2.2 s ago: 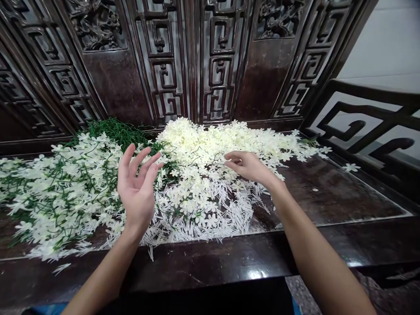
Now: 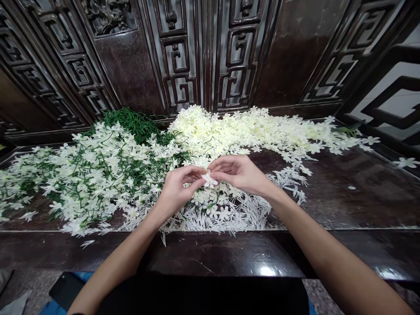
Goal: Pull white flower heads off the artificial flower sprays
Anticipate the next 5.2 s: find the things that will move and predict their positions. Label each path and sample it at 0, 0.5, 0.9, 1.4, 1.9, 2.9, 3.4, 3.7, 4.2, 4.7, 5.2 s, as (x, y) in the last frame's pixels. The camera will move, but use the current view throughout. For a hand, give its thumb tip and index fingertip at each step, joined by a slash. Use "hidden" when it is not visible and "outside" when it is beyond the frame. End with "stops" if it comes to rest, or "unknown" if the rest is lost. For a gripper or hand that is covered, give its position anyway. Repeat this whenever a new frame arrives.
small white artificial flower head: (209, 179) (208, 173) (207, 174) (204, 166) (206, 171) (206, 174) (207, 173) (207, 174) (208, 174) (216, 165) (214, 165)
left hand: (207, 180)/(210, 175) (208, 178)/(206, 173) (209, 179)/(209, 170) (202, 171)/(200, 163) (205, 175)/(206, 166) (206, 175)/(207, 171) (206, 176)/(209, 171) (205, 176)/(208, 172) (208, 183)/(207, 177) (196, 177)/(198, 176) (198, 171)/(197, 164)
right hand: (210, 177)/(206, 173) (210, 174)/(210, 169) (207, 168)/(205, 170) (212, 169)/(212, 169) (210, 179)/(208, 179) (209, 179)/(206, 177) (210, 176)/(208, 171) (209, 180)/(207, 168) (211, 173)/(212, 176) (217, 164)/(217, 164) (217, 166)/(215, 162)

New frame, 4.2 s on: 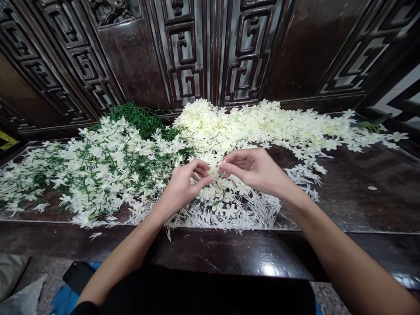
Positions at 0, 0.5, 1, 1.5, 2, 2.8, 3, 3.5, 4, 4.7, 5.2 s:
small white artificial flower head: (215, 171) (223, 161) (222, 161) (221, 159) (219, 162) (217, 165) (216, 166) (215, 168) (216, 169) (216, 174) (216, 174)
thin green plastic stem: hidden (202, 167) (204, 160) (206, 169) (209, 167) (209, 168) (210, 169) (210, 171) (210, 173) stops
left hand: (214, 179)/(213, 173) (202, 173)/(204, 172) (205, 167)/(204, 160) (207, 166)/(194, 150) (213, 173)/(211, 167) (212, 173)/(216, 166) (211, 172)/(216, 170) (210, 174)/(215, 172) (207, 173)/(215, 172) (204, 176)/(215, 176) (202, 177)/(216, 178)
right hand: (218, 170)/(218, 172) (225, 160)/(225, 161) (225, 162)/(222, 158) (224, 163)/(223, 164) (223, 168)/(221, 167) (221, 171)/(215, 173) (221, 171)/(212, 174) (219, 173)/(215, 177) (219, 174)/(214, 177) (216, 180)/(215, 183) (214, 180)/(215, 183)

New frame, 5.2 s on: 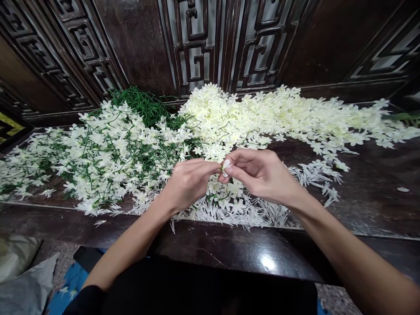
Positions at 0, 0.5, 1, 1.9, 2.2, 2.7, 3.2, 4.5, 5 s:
small white artificial flower head: (226, 166) (226, 161) (228, 159) (227, 165) (226, 165) (229, 154) hidden hidden hidden
thin green plastic stem: (219, 167) (218, 161) (219, 162) (220, 166) (220, 167) (217, 156) hidden hidden hidden
left hand: (210, 169)/(226, 170) (217, 163)/(222, 162) (217, 164)/(224, 161) (211, 170)/(221, 174) (210, 170)/(220, 175) (219, 163)/(224, 156) (208, 152)/(207, 143) (224, 166)/(222, 156) (225, 167)/(220, 158)
right hand: (223, 173)/(225, 177) (225, 175)/(222, 161) (227, 167)/(226, 166) (229, 169)/(223, 174) (226, 170)/(222, 176) (229, 160)/(226, 160) (233, 189)/(235, 186) (250, 199)/(252, 202) (248, 176)/(247, 177)

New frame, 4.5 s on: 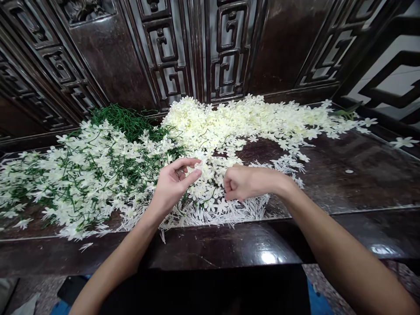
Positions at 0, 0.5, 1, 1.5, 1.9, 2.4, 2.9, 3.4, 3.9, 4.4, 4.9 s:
small white artificial flower head: (201, 166) (202, 169) (200, 172) (203, 167) (203, 167) (201, 169) (202, 168) (204, 165) (200, 172) (204, 161) (222, 155)
left hand: (203, 172)/(201, 163) (204, 172)/(199, 165) (210, 182)/(205, 165) (201, 169)/(205, 162) (201, 169)/(205, 163) (203, 173)/(206, 166) (203, 174)/(202, 166) (176, 154)/(184, 150) (191, 159)/(193, 155) (204, 172)/(205, 170) (209, 176)/(211, 176)
right hand: (231, 198)/(233, 201) (225, 178)/(224, 179) (208, 173)/(203, 172) (214, 170)/(210, 171) (211, 171)/(207, 173) (207, 173)/(199, 175) (201, 177)/(197, 174) (207, 172)/(207, 174) (201, 180)/(198, 178) (203, 170)/(201, 165) (221, 161)/(223, 161)

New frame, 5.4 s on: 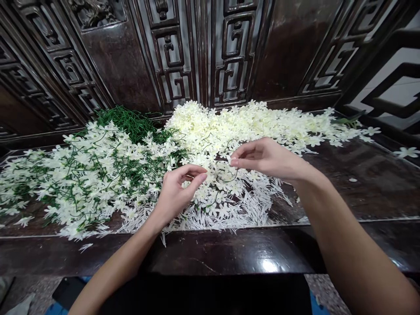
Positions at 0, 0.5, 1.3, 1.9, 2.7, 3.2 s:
small white artificial flower head: (230, 160) (210, 158) (215, 166) (210, 170) (208, 172) (207, 174)
left hand: (207, 176)/(210, 174) (204, 174)/(204, 166) (206, 176)/(205, 170) (201, 172)/(206, 173) (203, 172)/(205, 178) (203, 174)/(206, 180)
right hand: (229, 167)/(231, 168) (210, 165)/(210, 159) (216, 168)/(213, 172) (211, 173)/(208, 176) (213, 172)/(206, 179) (212, 175)/(204, 182)

